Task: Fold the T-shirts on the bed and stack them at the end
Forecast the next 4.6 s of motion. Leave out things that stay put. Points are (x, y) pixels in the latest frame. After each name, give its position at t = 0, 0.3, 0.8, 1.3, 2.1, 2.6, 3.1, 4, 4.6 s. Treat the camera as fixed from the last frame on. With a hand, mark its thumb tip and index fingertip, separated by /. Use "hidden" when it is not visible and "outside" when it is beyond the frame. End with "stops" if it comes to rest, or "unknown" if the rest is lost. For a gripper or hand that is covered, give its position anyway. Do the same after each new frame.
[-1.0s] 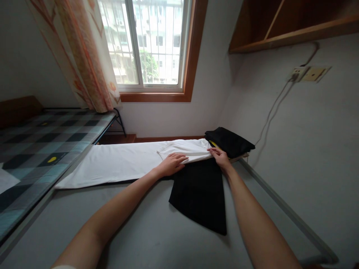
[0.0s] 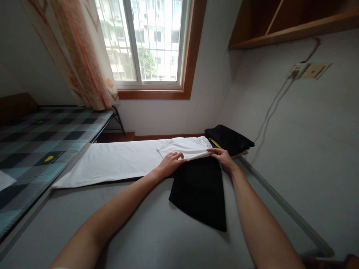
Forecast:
left hand: (182, 162)/(188, 161) (185, 164)/(187, 163) (186, 165)/(189, 162) (164, 149)/(161, 147) (163, 148)/(167, 146) (164, 149)/(166, 149) (172, 151)/(173, 149) (182, 163)/(184, 164) (184, 163)/(188, 161)
right hand: (209, 154)/(206, 151) (209, 153)/(208, 153) (211, 152)/(209, 152) (209, 151)/(206, 149) (206, 152)/(202, 151) (209, 149)/(206, 147) (209, 154)/(205, 150) (210, 152)/(208, 152) (204, 152)/(199, 153)

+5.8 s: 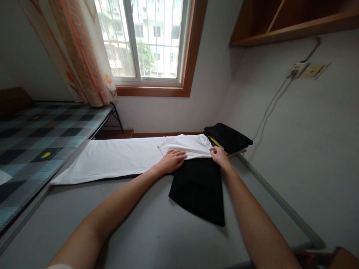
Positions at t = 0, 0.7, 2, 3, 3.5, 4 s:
white T-shirt: (136, 155) (136, 154) (138, 156) (143, 155) stops
left hand: (184, 161)/(189, 158) (184, 161)/(189, 158) (185, 164)/(188, 156) (66, 174)/(81, 174) (61, 177)/(78, 177) (48, 185)/(68, 185)
right hand: (212, 153)/(208, 150) (205, 150)/(202, 148) (206, 151)/(207, 150) (192, 159)/(191, 158) (203, 157)/(200, 155) (205, 159)/(201, 158)

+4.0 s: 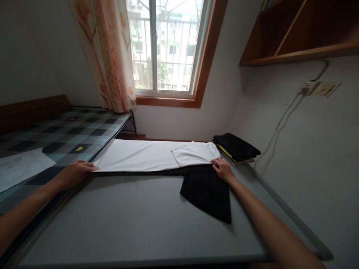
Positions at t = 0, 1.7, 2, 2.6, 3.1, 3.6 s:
white T-shirt: (158, 155) (158, 165) (159, 167) (159, 166) (159, 161) (158, 151)
black T-shirt with pink lettering: (204, 187) (208, 205) (210, 209) (208, 207) stops
right hand: (213, 165)/(210, 164) (222, 171)/(224, 170) (227, 181)/(230, 182) (231, 188)/(223, 180) (229, 168)/(225, 167) (210, 149)/(210, 147)

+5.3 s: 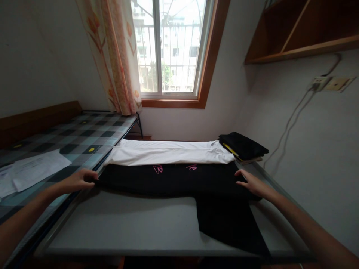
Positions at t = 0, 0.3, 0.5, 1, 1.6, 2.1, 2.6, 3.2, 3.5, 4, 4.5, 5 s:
black T-shirt with pink lettering: (179, 182) (181, 189) (180, 190) stops
left hand: (96, 184)/(94, 185) (95, 184)/(96, 183) (100, 172)/(99, 170) (106, 171)/(109, 159) unknown
right hand: (235, 181)/(236, 177) (241, 193)/(244, 194) (239, 186)/(242, 186) (219, 153)/(218, 151) (216, 153)/(215, 153) (222, 154)/(220, 152) (223, 154)/(223, 154) (222, 152)/(222, 152) (223, 152)/(223, 152) (221, 152)/(221, 151) (203, 156)/(207, 151) (209, 157)/(212, 151)

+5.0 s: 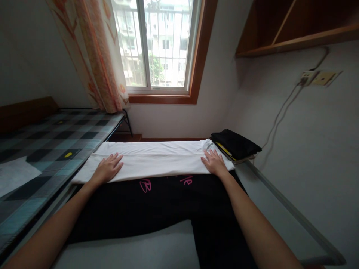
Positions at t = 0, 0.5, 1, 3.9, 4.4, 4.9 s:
white T-shirt: (155, 160) (156, 159) (159, 159) (161, 158) (157, 162) (153, 171)
black T-shirt with pink lettering: (165, 200) (165, 200) (165, 200) (169, 198) (164, 206) (160, 220)
left hand: (121, 163)/(122, 156) (132, 168)/(135, 165) (107, 161)/(103, 154) (88, 180)/(84, 175) unknown
right hand: (202, 158)/(204, 151) (191, 160)/(190, 156) (189, 163)/(187, 159) (228, 166)/(233, 161) (229, 177)/(232, 168) (239, 193)/(232, 177)

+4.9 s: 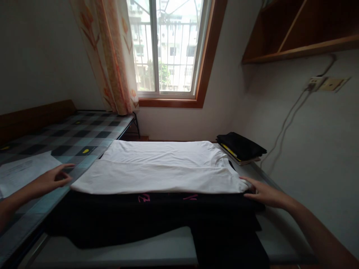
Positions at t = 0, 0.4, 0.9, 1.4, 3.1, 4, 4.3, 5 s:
left hand: (73, 178)/(75, 167) (121, 163)/(123, 159) (115, 162)/(112, 164) (115, 161)/(112, 162) (156, 149)/(157, 146) stops
right hand: (243, 191)/(237, 177) (222, 170)/(219, 165) (217, 166)/(217, 168) (217, 166)/(217, 168) (201, 140)/(199, 139) (195, 137)/(201, 139) (197, 139)/(200, 136) (190, 140)/(194, 138)

